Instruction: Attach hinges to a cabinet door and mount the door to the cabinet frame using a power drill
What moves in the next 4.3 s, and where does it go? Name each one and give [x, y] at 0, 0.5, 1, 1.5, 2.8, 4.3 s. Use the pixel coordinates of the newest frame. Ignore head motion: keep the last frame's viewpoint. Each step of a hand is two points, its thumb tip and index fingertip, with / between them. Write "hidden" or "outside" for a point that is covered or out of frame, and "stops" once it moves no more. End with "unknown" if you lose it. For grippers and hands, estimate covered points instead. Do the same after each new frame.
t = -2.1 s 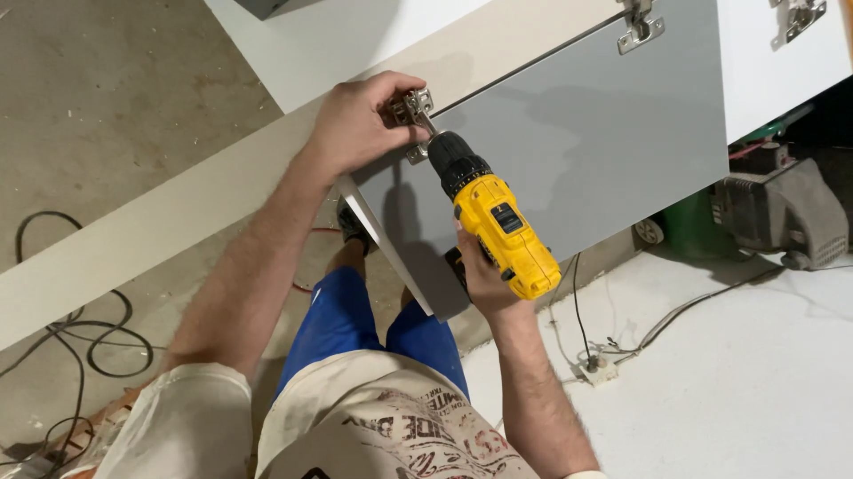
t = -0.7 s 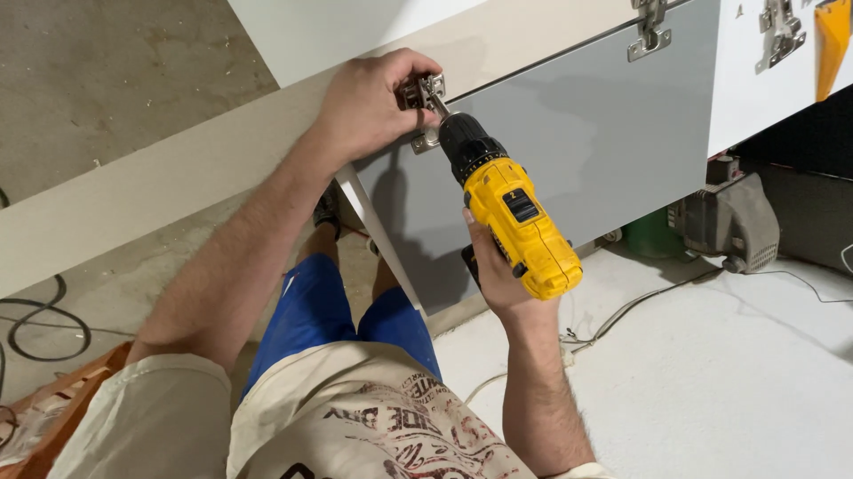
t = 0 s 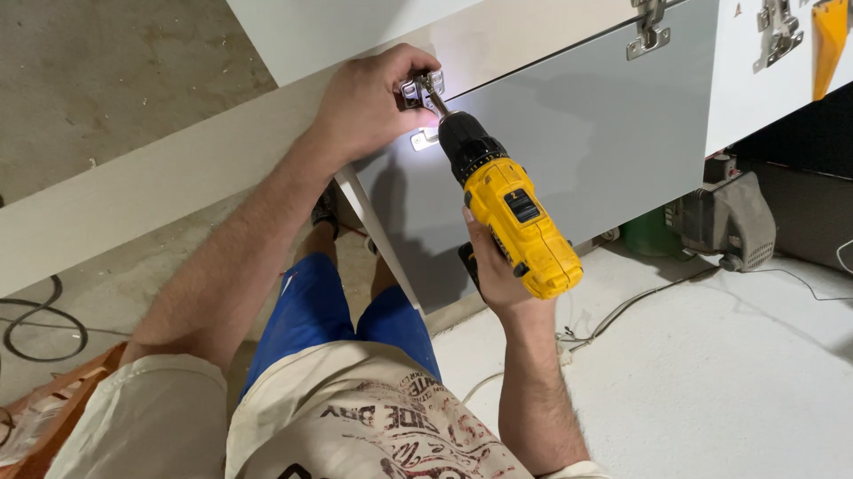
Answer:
yellow cordless drill: [510, 213] [515, 231] [514, 228] [512, 222] [516, 210] [515, 209]
right hand: [471, 221]/[482, 206] [474, 230]/[491, 244] [470, 235]/[485, 258] [475, 229]/[481, 225] [467, 214]/[482, 217] [471, 215]/[484, 212]

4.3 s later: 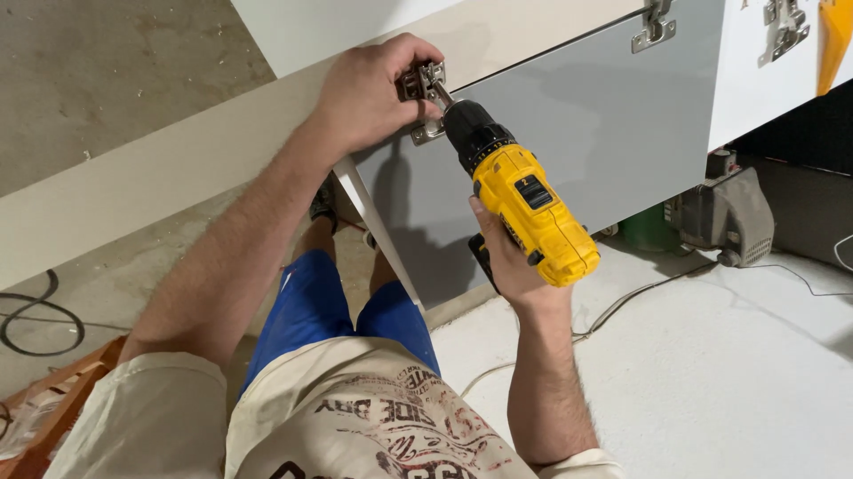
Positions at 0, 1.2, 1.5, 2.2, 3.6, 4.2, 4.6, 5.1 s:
yellow cordless drill: [521, 200] [520, 199] [519, 194] [522, 186] [507, 181] [529, 259] [524, 249] [501, 234]
left hand: [440, 113]/[438, 60] [440, 114]/[437, 58] [431, 109]/[437, 62] [442, 117]/[440, 45] [429, 106]/[435, 24] [431, 124]/[425, 45] [423, 111]/[411, 62] [410, 106]/[408, 69]
right hand: [477, 206]/[489, 203] [473, 212]/[484, 206] [475, 205]/[488, 208] [479, 199]/[488, 196] [471, 197]/[485, 204] [482, 256]/[483, 278] [483, 250]/[482, 271] [466, 239]/[474, 238]

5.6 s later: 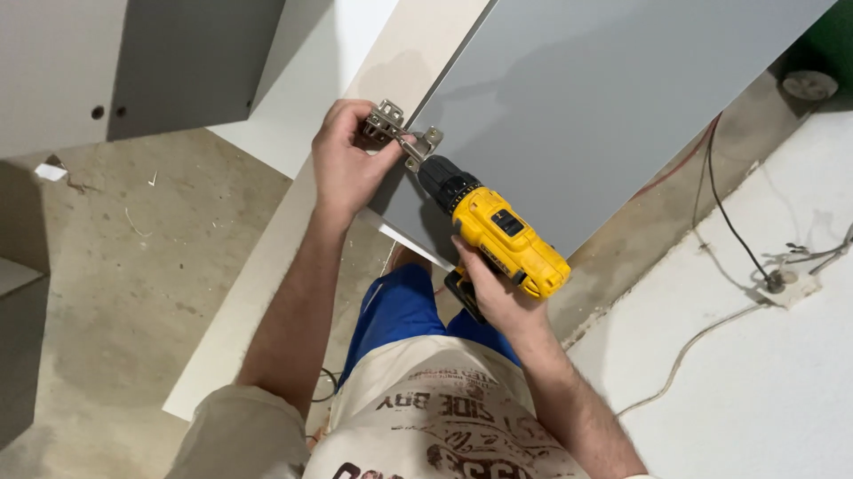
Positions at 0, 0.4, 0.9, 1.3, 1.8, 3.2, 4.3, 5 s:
yellow cordless drill: [497, 234] [494, 230] [492, 232] [482, 231] [490, 225] [480, 226] [480, 216] [500, 230]
right hand: [456, 226]/[464, 241] [457, 225]/[468, 244] [455, 234]/[466, 249] [459, 240]/[465, 245] [511, 230]/[498, 222] [457, 218]/[463, 220] [457, 223]/[471, 237] [463, 246]/[482, 216]

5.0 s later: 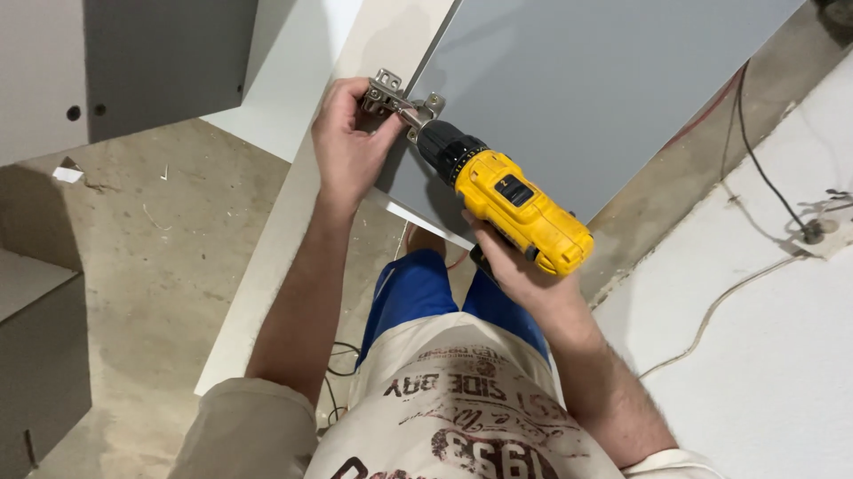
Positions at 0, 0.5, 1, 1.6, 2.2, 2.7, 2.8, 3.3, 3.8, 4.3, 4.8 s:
yellow cordless drill: [509, 201] [505, 202] [495, 203] [497, 201] [498, 203] [496, 202] [496, 203] [493, 202] [491, 203] [492, 202] [501, 213]
right hand: [471, 220]/[490, 187] [469, 227]/[484, 194] [471, 224]/[487, 184] [470, 225]/[485, 184] [467, 220]/[481, 189] [464, 222]/[481, 182] [465, 222]/[480, 187] [461, 224]/[474, 195] [463, 226]/[474, 200] [464, 219]/[476, 208] [471, 234]/[484, 221]

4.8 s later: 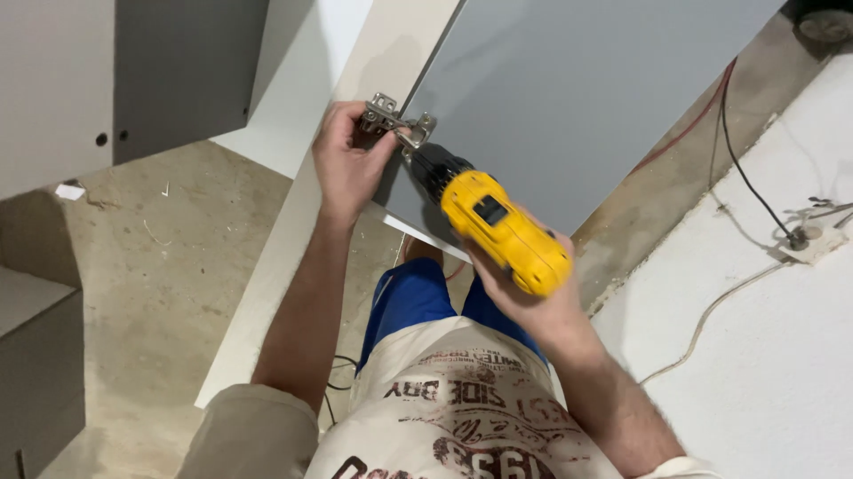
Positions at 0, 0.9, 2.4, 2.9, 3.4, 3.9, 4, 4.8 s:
yellow cordless drill: [489, 221] [497, 196] [484, 198] [481, 195] [486, 187] [592, 299] [605, 328] [852, 246]
left hand: [407, 126]/[377, 112] [400, 127]/[385, 105] [405, 129]/[381, 89] [403, 127]/[382, 90] [400, 129]/[381, 91] [384, 119]/[364, 91] [390, 125]/[364, 92] [374, 181]/[377, 190]
right hand: [461, 241]/[473, 228] [489, 201]/[494, 180] [456, 208]/[463, 194] [454, 208]/[456, 185] [460, 208]/[463, 193] [553, 301]/[561, 297] [560, 320]/[571, 318] [811, 259]/[813, 250]

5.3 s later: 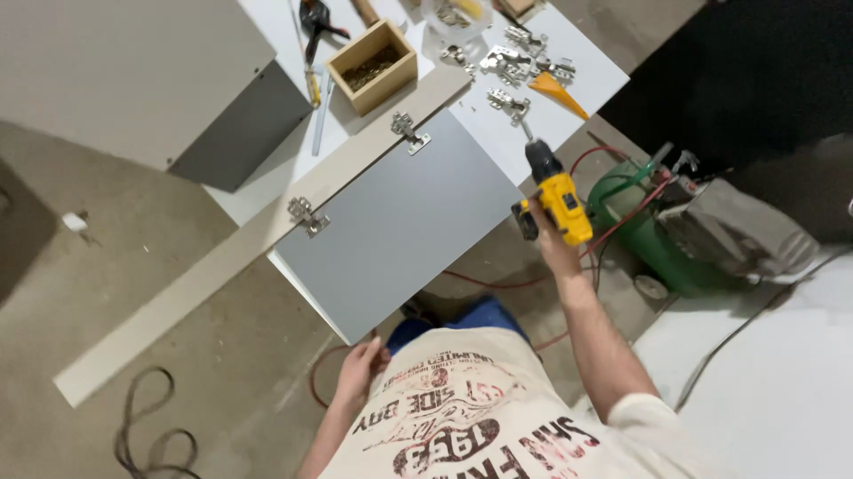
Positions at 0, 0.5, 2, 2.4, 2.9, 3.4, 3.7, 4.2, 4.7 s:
yellow cordless drill: [557, 200] [551, 137] [400, 216] [280, 333] [77, 412] outside outside outside outside
grey cabinet door with hinges: [389, 220] [397, 224] outside outside outside outside outside outside outside
left hand: [377, 339]/[384, 345] [414, 285]/[421, 297] outside outside outside outside outside outside outside
right hand: [532, 205]/[540, 197] [527, 142]/[526, 137] [391, 238]/[382, 221] [275, 361]/[262, 340] [64, 439]/[63, 422] outside outside outside outside

